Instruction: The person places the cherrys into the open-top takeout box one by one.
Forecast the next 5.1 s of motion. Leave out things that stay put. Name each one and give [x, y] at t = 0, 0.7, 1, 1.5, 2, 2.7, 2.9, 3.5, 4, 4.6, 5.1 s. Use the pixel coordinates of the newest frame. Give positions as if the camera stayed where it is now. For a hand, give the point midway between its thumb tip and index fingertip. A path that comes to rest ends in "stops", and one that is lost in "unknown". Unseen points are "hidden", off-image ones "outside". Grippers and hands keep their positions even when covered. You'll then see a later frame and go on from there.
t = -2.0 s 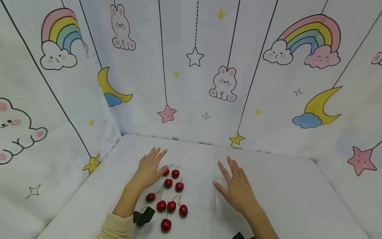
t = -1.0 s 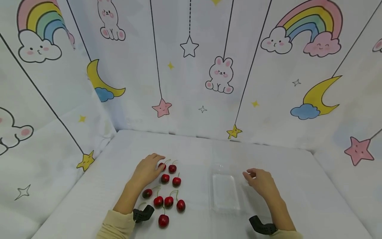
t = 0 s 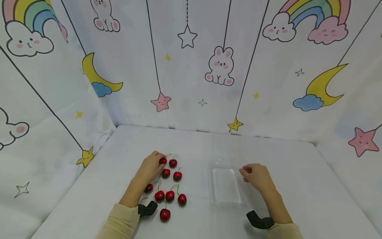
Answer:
red cherry with stem: [163, 161] [163, 160] [163, 159] [164, 158] [166, 158] [170, 158] [171, 159] [175, 160] [178, 160] [182, 160] [187, 162]
left hand: [166, 161] [166, 160] [166, 159] [167, 158] [169, 158] [173, 159] [174, 159] [178, 160] [181, 161] [184, 162] [190, 163]

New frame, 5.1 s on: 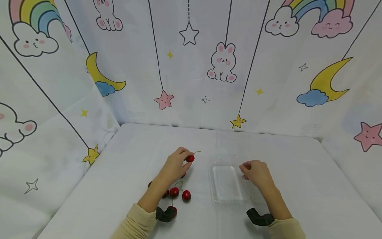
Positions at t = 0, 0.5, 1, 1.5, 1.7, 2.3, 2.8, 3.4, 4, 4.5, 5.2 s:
red cherry with stem: [190, 159] [199, 161] [207, 166] [218, 171] [220, 174] [223, 178] [222, 183] stops
left hand: [193, 160] [203, 163] [211, 167] [221, 173] [224, 176] [226, 181] [227, 183] [224, 175] [196, 157] [184, 158] [182, 161]

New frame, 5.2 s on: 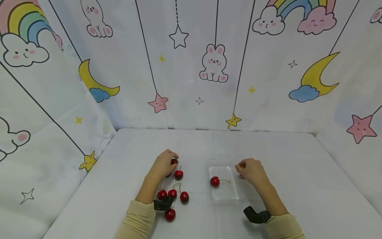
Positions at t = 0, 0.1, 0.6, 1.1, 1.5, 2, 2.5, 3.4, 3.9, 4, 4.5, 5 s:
red cherry with stem: [174, 162] [174, 162] [175, 162] [175, 162] [178, 158] [190, 157] [211, 168] [218, 174] [216, 176] [216, 177] [215, 179] [213, 181]
left hand: [178, 162] [179, 163] [178, 163] [178, 163] [182, 159] [194, 158] [214, 169] [220, 176] [219, 177] stops

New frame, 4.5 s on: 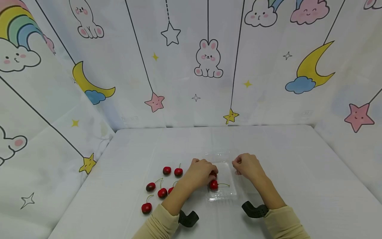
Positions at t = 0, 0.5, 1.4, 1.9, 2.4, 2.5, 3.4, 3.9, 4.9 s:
red cherry with stem: [178, 173] [178, 173] [178, 173] [179, 172] [180, 171] [180, 171] [186, 168] [199, 164] [220, 171]
left hand: [217, 177] [217, 174] [184, 168] [184, 173] [185, 174] [185, 174] [192, 169] [205, 166] [226, 174]

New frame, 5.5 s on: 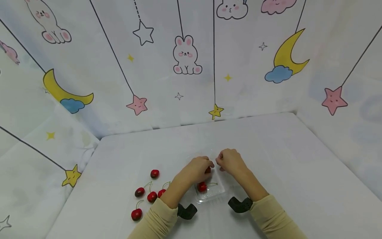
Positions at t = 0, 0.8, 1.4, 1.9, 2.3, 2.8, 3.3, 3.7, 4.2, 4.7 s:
red cherry with stem: [155, 174] [155, 174] [155, 174] [154, 172] [154, 172] [154, 170] [159, 166] [162, 164] [166, 162] [172, 159]
left hand: [214, 172] [184, 163] [158, 172] [157, 174] [158, 174] [159, 172] [163, 170] [166, 167] [170, 165] [177, 162]

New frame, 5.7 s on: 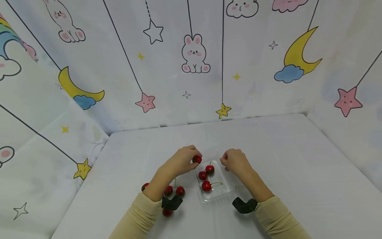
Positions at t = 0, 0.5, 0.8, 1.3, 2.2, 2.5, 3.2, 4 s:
red cherry with stem: [197, 160] [202, 164] [203, 165] stops
left hand: [201, 162] [206, 166] [206, 168] [207, 171] [196, 159] [173, 162] [151, 182] [153, 187]

